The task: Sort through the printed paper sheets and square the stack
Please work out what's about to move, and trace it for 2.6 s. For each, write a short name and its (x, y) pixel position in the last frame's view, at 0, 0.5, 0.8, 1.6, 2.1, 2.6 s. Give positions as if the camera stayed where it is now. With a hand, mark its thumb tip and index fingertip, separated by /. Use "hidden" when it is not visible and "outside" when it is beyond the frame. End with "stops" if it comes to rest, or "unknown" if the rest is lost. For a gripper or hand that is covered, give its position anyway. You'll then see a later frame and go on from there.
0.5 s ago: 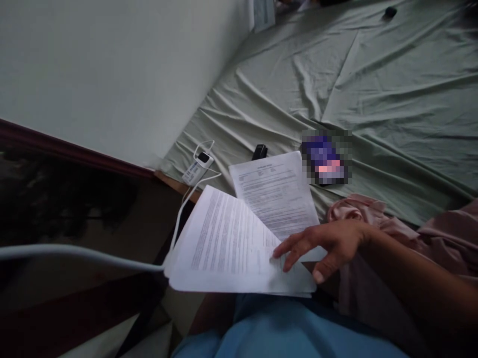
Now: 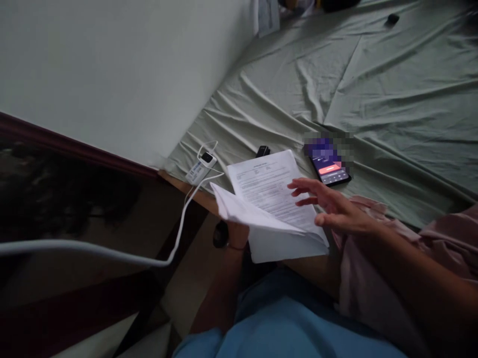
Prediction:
stack of white printed paper sheets: (264, 214) (272, 203) (269, 199) (281, 196) (284, 199) (285, 199)
right hand: (314, 222)/(292, 183) (305, 197)/(301, 185) (299, 194)/(301, 181) (305, 187)/(311, 195) (311, 188)/(313, 185) (311, 185)/(313, 191)

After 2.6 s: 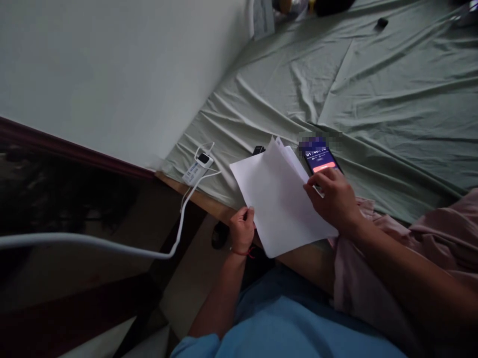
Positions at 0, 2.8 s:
stack of white printed paper sheets: (281, 198) (270, 200)
left hand: (253, 207)/(253, 220) (243, 208)/(243, 220)
right hand: (305, 184)/(307, 189) (313, 202)/(308, 206)

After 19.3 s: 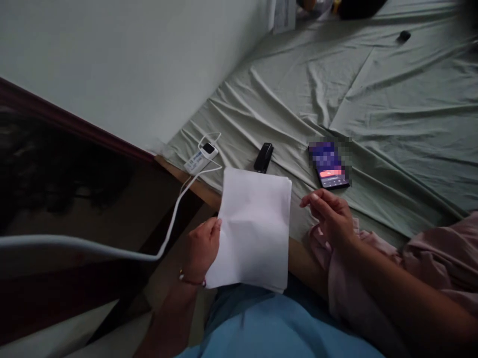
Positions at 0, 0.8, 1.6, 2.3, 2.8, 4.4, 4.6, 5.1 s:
stack of white printed paper sheets: (252, 229) (275, 229) (267, 219) (264, 219) (270, 216) (271, 230) (271, 229) (267, 227)
left hand: (220, 222)/(220, 231) (237, 227)/(242, 219) (250, 224)/(246, 217) (241, 219)/(240, 214) (243, 218)/(244, 213) (249, 240)/(251, 226) (250, 230)/(250, 221) (244, 227)/(248, 222)
right hand: (309, 193)/(304, 204) (293, 208)/(292, 210) (297, 200)/(297, 206) (297, 199)/(298, 206) (303, 194)/(303, 200) (301, 195)/(290, 205) (296, 201)/(291, 209) (299, 197)/(297, 183)

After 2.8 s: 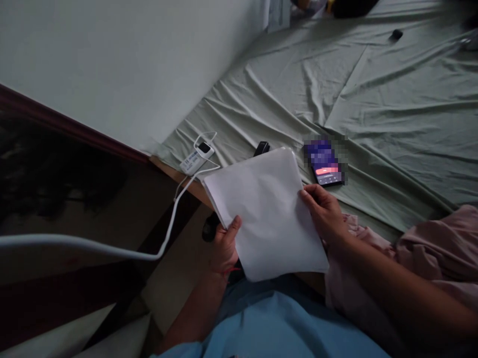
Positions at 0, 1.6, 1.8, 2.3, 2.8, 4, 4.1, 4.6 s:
stack of white printed paper sheets: (267, 214) (269, 228) (269, 227) (264, 225) (276, 237) (283, 234) (282, 235) (260, 221)
left hand: (241, 216)/(241, 212) (246, 238)/(249, 225) (248, 228)/(247, 220) (242, 225)/(246, 221) (248, 234)/(259, 233) (250, 228)/(264, 228) (248, 227)/(262, 232) (228, 226)/(242, 227)
right hand: (299, 192)/(300, 197) (298, 192)/(287, 203) (293, 198)/(288, 207) (295, 195)/(294, 181) (290, 185)/(292, 189) (275, 181)/(271, 180) (277, 176)/(276, 180) (280, 182)/(280, 184)

